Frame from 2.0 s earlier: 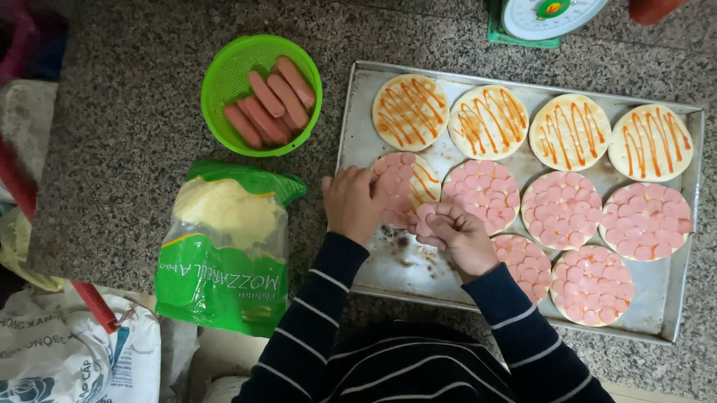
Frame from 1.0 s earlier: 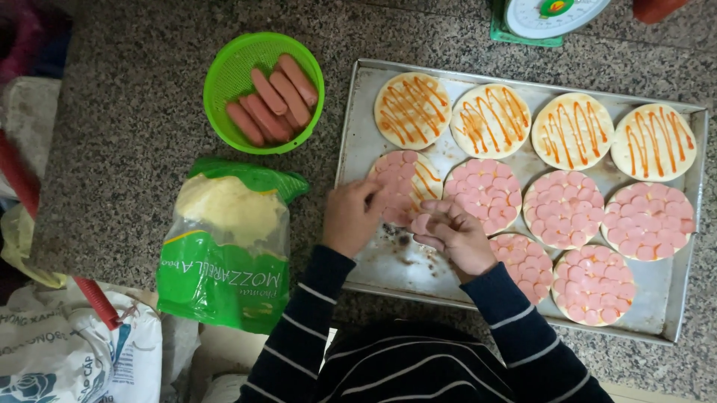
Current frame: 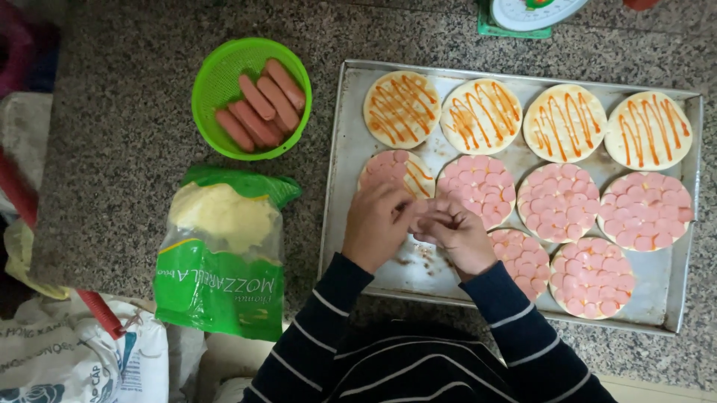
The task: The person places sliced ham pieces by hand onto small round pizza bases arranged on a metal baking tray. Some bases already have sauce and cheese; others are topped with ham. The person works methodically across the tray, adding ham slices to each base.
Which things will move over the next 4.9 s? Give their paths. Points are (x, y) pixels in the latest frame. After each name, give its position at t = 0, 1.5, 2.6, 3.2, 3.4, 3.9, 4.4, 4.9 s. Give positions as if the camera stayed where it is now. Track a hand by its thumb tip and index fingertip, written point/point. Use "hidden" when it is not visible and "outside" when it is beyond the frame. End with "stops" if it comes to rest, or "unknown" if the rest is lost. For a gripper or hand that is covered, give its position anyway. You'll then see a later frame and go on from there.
small stack of pink ham slices: (419, 216) (441, 207) hidden hidden hidden hidden hidden hidden
left hand: (416, 204)/(411, 205) (413, 174)/(416, 168) (432, 171)/(416, 178) (431, 177)/(426, 177) (427, 180)/(426, 177) (423, 183)/(425, 175) (409, 190)/(413, 182) (456, 239)/(455, 231)
right hand: (418, 220)/(421, 202) (444, 205)/(449, 195) (453, 206)/(454, 197) (455, 201)/(454, 195) (455, 203)/(452, 196) (454, 203)/(452, 197) (457, 206)/(454, 198) (540, 249)/(535, 248)

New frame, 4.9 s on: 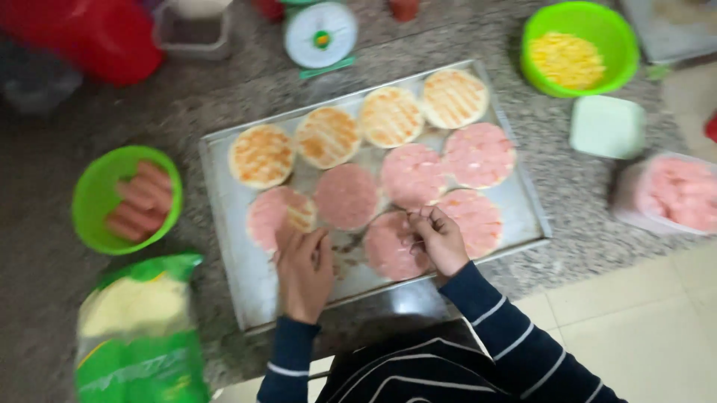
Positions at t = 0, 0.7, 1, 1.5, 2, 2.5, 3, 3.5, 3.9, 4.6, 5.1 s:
handful of pink ham slices: hidden hidden hidden (701, 190) (589, 198) (441, 239) (368, 246) (352, 236) (347, 226) (351, 221) (343, 219)
left hand: (326, 238)/(327, 233) (557, 227)/(547, 218) (547, 231)/(541, 223) (555, 236)/(550, 226) (565, 220)/(561, 207) (450, 233)/(450, 228) (358, 242)/(357, 235) (291, 225)/(288, 229) (311, 205)/(308, 216) (302, 206)/(297, 215) (330, 217)/(331, 222)
right hand: (411, 218)/(410, 219) (694, 201)/(682, 183) (675, 211)/(676, 190) (691, 193)/(692, 174) (604, 179)/(576, 176) (439, 216)/(421, 219) (362, 240)/(366, 242) (340, 226)/(341, 230) (341, 225)/(336, 215) (348, 212)/(342, 208) (342, 224)/(333, 202)

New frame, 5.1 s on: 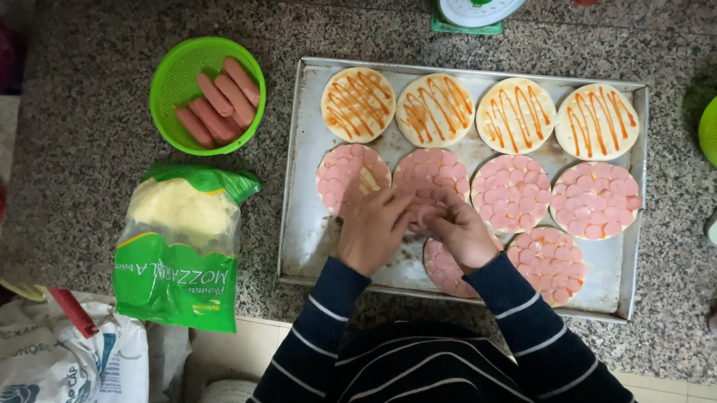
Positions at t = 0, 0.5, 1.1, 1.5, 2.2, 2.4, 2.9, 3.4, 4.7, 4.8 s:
handful of pink ham slices: (425, 214) (442, 224) (430, 220) (427, 219) (427, 220) (430, 224) (421, 221) (420, 221) (424, 220) (424, 217)
left hand: (416, 208)/(411, 212) (360, 195)/(357, 196) (371, 191)/(365, 204) (383, 193)/(376, 202) (389, 214)/(384, 210) (344, 203)/(340, 205) (368, 201)/(360, 213) (367, 202)/(357, 211) (357, 176)/(356, 172) (370, 177)/(365, 174)
right hand: (420, 218)/(418, 189) (435, 211)/(433, 215) (425, 215)/(427, 211) (423, 218)/(418, 202) (425, 213)/(421, 208) (429, 219)/(425, 210) (419, 225)/(416, 205) (418, 216)/(414, 211) (422, 208)/(416, 203) (421, 209)/(416, 202)

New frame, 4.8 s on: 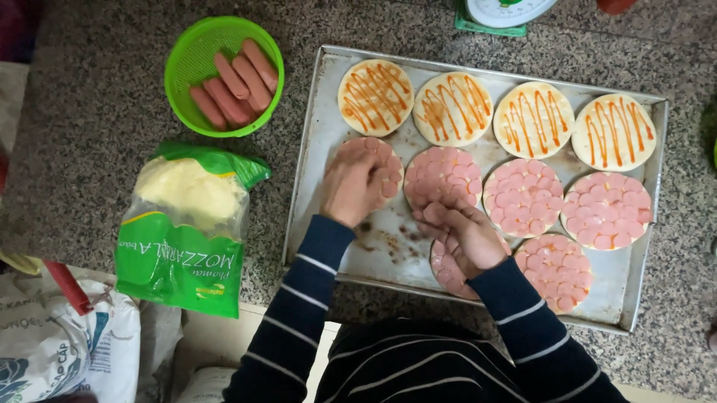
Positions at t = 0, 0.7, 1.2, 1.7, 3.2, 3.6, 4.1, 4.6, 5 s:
handful of pink ham slices: (436, 214) (428, 219) (430, 214) (431, 217) (422, 219) hidden hidden hidden hidden
left hand: (383, 170)/(377, 167) (383, 158)/(372, 162) (423, 206)/(424, 205) (423, 219)/(416, 218) (419, 224)/(415, 216) (354, 181)/(350, 185) (370, 182)/(365, 194) (359, 180)/(347, 190) (382, 232)/(378, 236)
right hand: (433, 206)/(428, 198) (425, 212)/(421, 202) (439, 194)/(427, 198) (429, 204)/(423, 199) (430, 210)/(425, 197) (435, 214)/(428, 213) (429, 218)/(424, 208) (439, 206)/(427, 209) (436, 216)/(420, 220)

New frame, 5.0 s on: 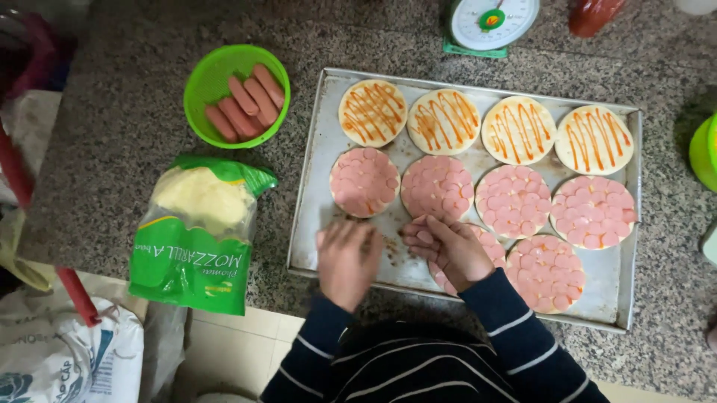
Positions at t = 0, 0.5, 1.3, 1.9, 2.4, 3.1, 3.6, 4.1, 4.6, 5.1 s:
left hand: (377, 231)/(375, 235) (435, 279)/(433, 278) (568, 339)/(559, 335) (434, 303)/(421, 294) (367, 282)/(325, 278) (357, 274)/(314, 244) (343, 304)/(302, 275) (344, 394)/(321, 368) outside outside/(391, 402)
right hand: (429, 218)/(415, 222) (477, 249)/(466, 252) outside (623, 286)/(627, 269) (595, 288)/(594, 280) (536, 393)/(535, 392) outside (641, 322)/(640, 311) (567, 387)/(548, 373) (558, 394)/(534, 371)

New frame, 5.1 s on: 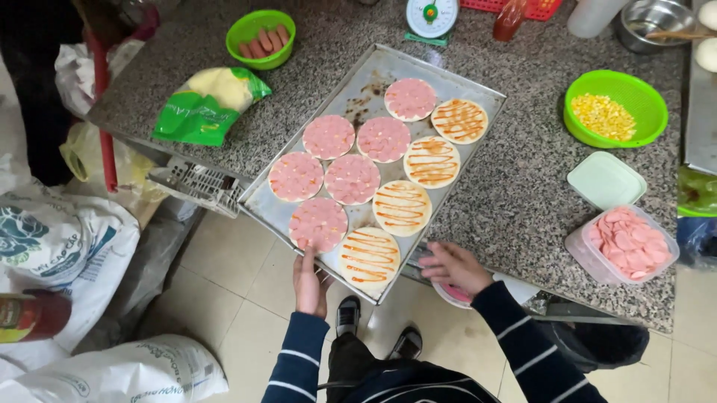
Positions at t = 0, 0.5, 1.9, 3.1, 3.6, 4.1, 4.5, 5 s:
left hand: (309, 244)/(312, 246) (290, 279)/(285, 282) (309, 93)/(307, 106) (423, 143)/(423, 147) (458, 169)/(454, 179) (458, 182)/(454, 190) stops
right hand: (433, 241)/(428, 245) (465, 190)/(462, 193) (432, 208)/(427, 220) (622, 254)/(614, 260) (608, 241)/(616, 260) (632, 237)/(635, 236) (608, 248)/(620, 232) (643, 240)/(636, 235)

